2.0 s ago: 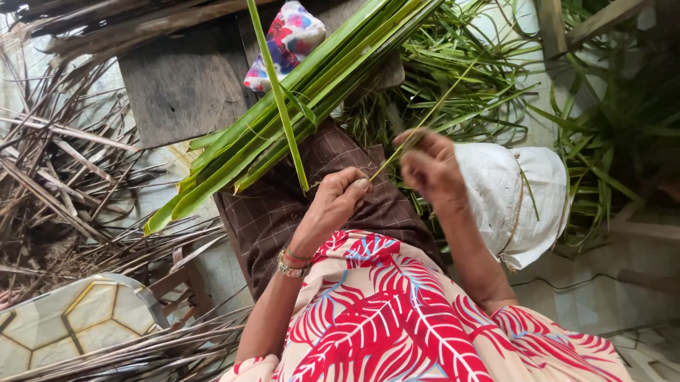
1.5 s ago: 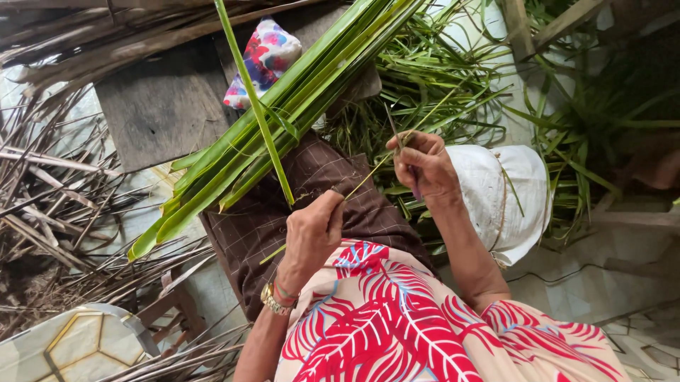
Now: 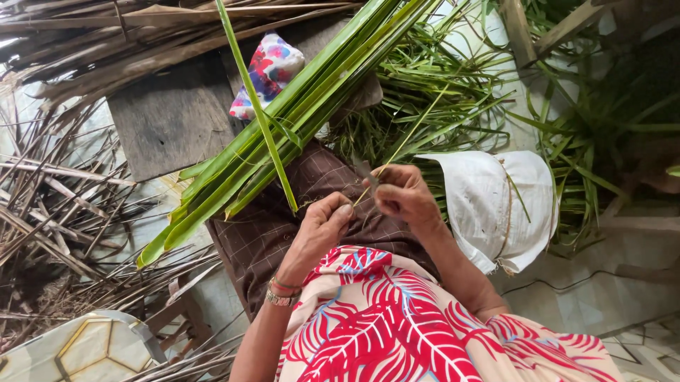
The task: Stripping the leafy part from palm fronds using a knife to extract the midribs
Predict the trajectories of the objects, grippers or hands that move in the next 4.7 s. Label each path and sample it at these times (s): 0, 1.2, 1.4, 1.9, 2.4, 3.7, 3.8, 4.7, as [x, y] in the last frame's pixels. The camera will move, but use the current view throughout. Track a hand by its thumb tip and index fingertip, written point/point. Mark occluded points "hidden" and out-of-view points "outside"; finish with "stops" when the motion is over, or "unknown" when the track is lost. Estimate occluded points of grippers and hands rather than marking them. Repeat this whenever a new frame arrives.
small knife with purple handle: [376, 188] [408, 164] [435, 142] [441, 131] [472, 117] [432, 145] [442, 141] [491, 126]
thin yellow-green palm midrib: [388, 163] [395, 160] [390, 169] [373, 183] [355, 189] [382, 176] [380, 177] [326, 146]
left hand: [350, 208]/[356, 218] [336, 226]/[334, 230] [323, 234]/[323, 244] [303, 249]/[307, 257] [268, 260]/[271, 264] [306, 241]/[312, 244] [300, 246]/[302, 252] [264, 221]/[267, 223]
right hand: [375, 192]/[369, 177] [400, 159]/[392, 154] [430, 132]/[423, 128] [441, 118]/[430, 114] [477, 93]/[467, 92] [432, 135]/[421, 129] [441, 128]/[433, 124] [503, 96]/[500, 94]

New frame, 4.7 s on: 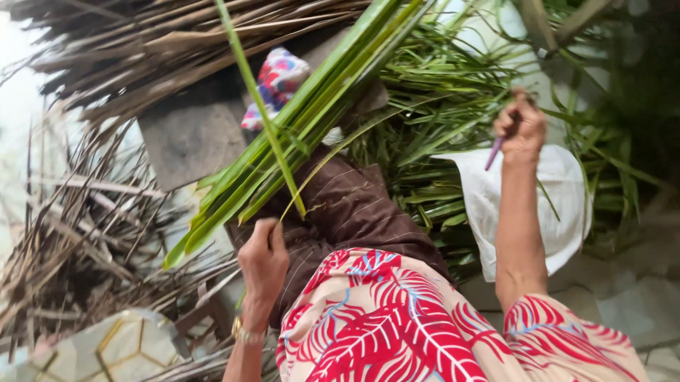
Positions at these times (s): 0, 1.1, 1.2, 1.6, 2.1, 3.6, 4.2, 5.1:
small knife with purple handle: [508, 122] [372, 190] [373, 190] [389, 179] [441, 133] [446, 143] [391, 198] [442, 126]
thin yellow-green palm midrib: [335, 152] [417, 126] [417, 126] [420, 123] [418, 135] [425, 137] [403, 147] [408, 149]
left hand: [278, 227]/[281, 229] [361, 196]/[361, 196] [362, 200]/[361, 200] [358, 205]/[360, 208] [348, 211]/[350, 213] [348, 215]/[348, 216] [360, 208]/[362, 210] [349, 220]/[354, 216]
right hand: [519, 91]/[515, 89] [369, 195]/[367, 183] [370, 193]/[366, 180] [387, 180]/[381, 170] [437, 124]/[428, 117] [444, 129]/[434, 123] [386, 193]/[378, 179] [441, 117]/[427, 113]

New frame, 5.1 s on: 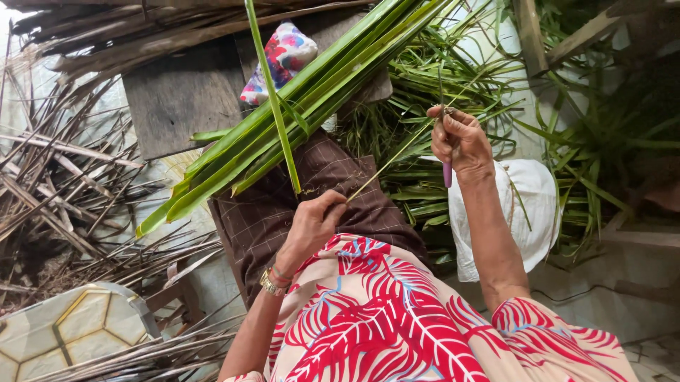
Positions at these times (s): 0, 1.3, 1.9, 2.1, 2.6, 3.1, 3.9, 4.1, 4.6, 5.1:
small knife with purple handle: [443, 125] [367, 169] [389, 165] [377, 179] [408, 156] [403, 162] [465, 124] [404, 156] [420, 162] [382, 180]
thin yellow-green palm midrib: [409, 143] [278, 174] [287, 214] [279, 226] [296, 215] [303, 216] [287, 240] [300, 230] [297, 230] [315, 221]
left hand: [344, 208]/[349, 204] [339, 160]/[335, 158] [355, 177]/[357, 175] [360, 182]/[361, 182] [345, 190]/[350, 197] [353, 172]/[355, 175] [341, 193]/[342, 194] [366, 172]/[367, 172] [364, 188]/[363, 192] [371, 175]/[370, 179]
right hand: [443, 116]/[430, 110] [363, 170]/[357, 150] [385, 168]/[384, 148] [375, 182]/[373, 163] [406, 159]/[401, 144] [400, 166]/[400, 147] [465, 112]/[461, 106] [394, 156]/[390, 142] [419, 145]/[411, 136] [378, 181]/[374, 160]

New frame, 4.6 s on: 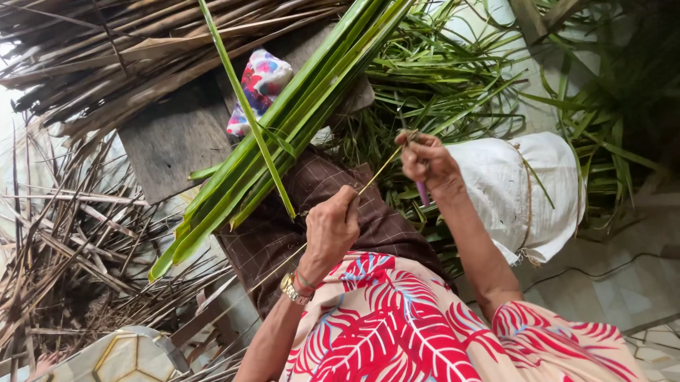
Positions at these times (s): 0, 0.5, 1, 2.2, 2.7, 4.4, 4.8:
small knife with purple handle: [413, 161] [374, 189] [445, 127] [376, 190] [426, 168] [357, 198] [353, 201]
thin yellow-green palm midrib: [297, 251] [313, 242] [294, 260] [296, 261] [301, 253] hidden hidden
left hand: [355, 202]/[355, 206] [361, 187]/[361, 191] [345, 206]/[347, 208] [351, 198]/[353, 202] [345, 212]/[350, 218] [88, 278]/[102, 268] [149, 256]/[121, 258]
right hand: [409, 145]/[400, 137] [370, 190]/[363, 170] [445, 115]/[437, 107] [373, 194]/[366, 170] [421, 152]/[409, 137] [346, 195]/[347, 192] [343, 199]/[343, 197]

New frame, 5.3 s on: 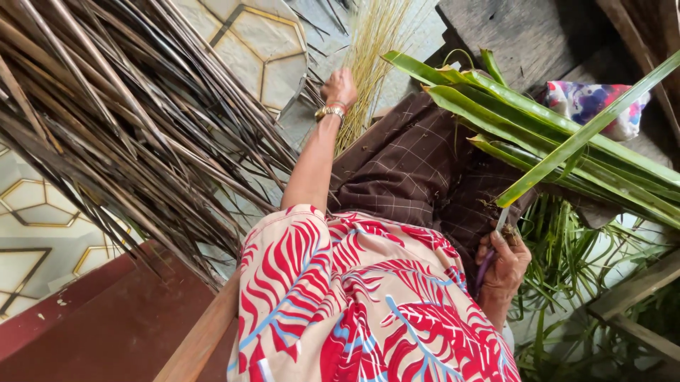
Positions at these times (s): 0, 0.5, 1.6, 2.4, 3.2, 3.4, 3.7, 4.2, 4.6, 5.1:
small knife with purple handle: [493, 244] [488, 239] [518, 251] [507, 260] [503, 261] [512, 263] [504, 257] [542, 254] [518, 262] [515, 257]
long narrow green palm leaflet: [602, 120] [602, 120] outside [678, 231] [669, 237] outside outside [679, 262] outside outside
left hand: [349, 82]/[348, 73] [372, 100]/[371, 92] [528, 208]/[526, 205] [517, 216]/[522, 213] [515, 212]/[521, 209] [511, 218]/[522, 212] [518, 213]/[518, 212] [519, 226]/[516, 221] [535, 216]/[528, 210] [533, 214]/[528, 210]
right hand: [494, 232]/[497, 227] [487, 232]/[490, 225] [511, 252]/[515, 247] [504, 254]/[506, 250] [499, 256]/[501, 254] [503, 259]/[503, 255] [499, 251]/[499, 252] [538, 249]/[528, 255] [514, 255]/[513, 256] [512, 249]/[514, 249]

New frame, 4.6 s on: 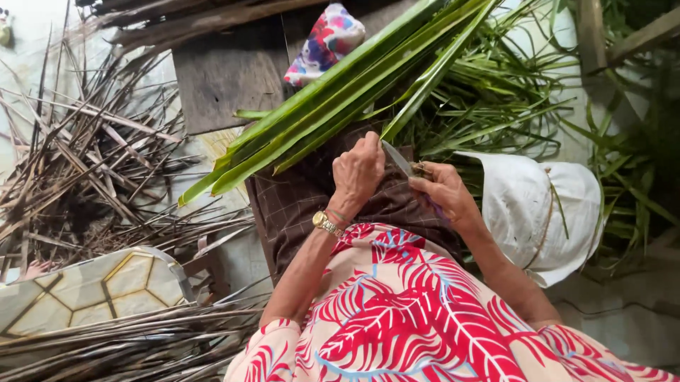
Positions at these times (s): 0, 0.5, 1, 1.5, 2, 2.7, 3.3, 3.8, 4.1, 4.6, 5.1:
small knife with purple handle: [414, 180] [411, 178] [419, 136] [525, 104] [600, 154] [463, 176] [437, 153] [458, 165] [420, 173] [418, 179] [442, 152]
long narrow green palm leaflet: [446, 58] [439, 61] [459, 47] [478, 93] [449, 114] [477, 34] [503, 64] [460, 73] [471, 83] [458, 89] [466, 96]
left hand: [380, 146]/[374, 149] [378, 147]/[373, 149] [389, 150]/[379, 154] [344, 163]/[340, 165] [339, 133]/[335, 142] [401, 125]/[404, 124] [430, 127]/[434, 130] [407, 140]/[412, 146] [403, 153]/[408, 160] [404, 158]/[408, 164] [398, 175]/[402, 181]
right hand: [407, 180]/[406, 182] [403, 177]/[404, 176] [416, 138]/[419, 135] [521, 84]/[526, 82] [599, 140]/[603, 145] [463, 141]/[459, 140] [425, 138]/[430, 140] [451, 163]/[451, 153] [415, 171]/[416, 152] [411, 168]/[414, 160] [443, 127]/[440, 118]

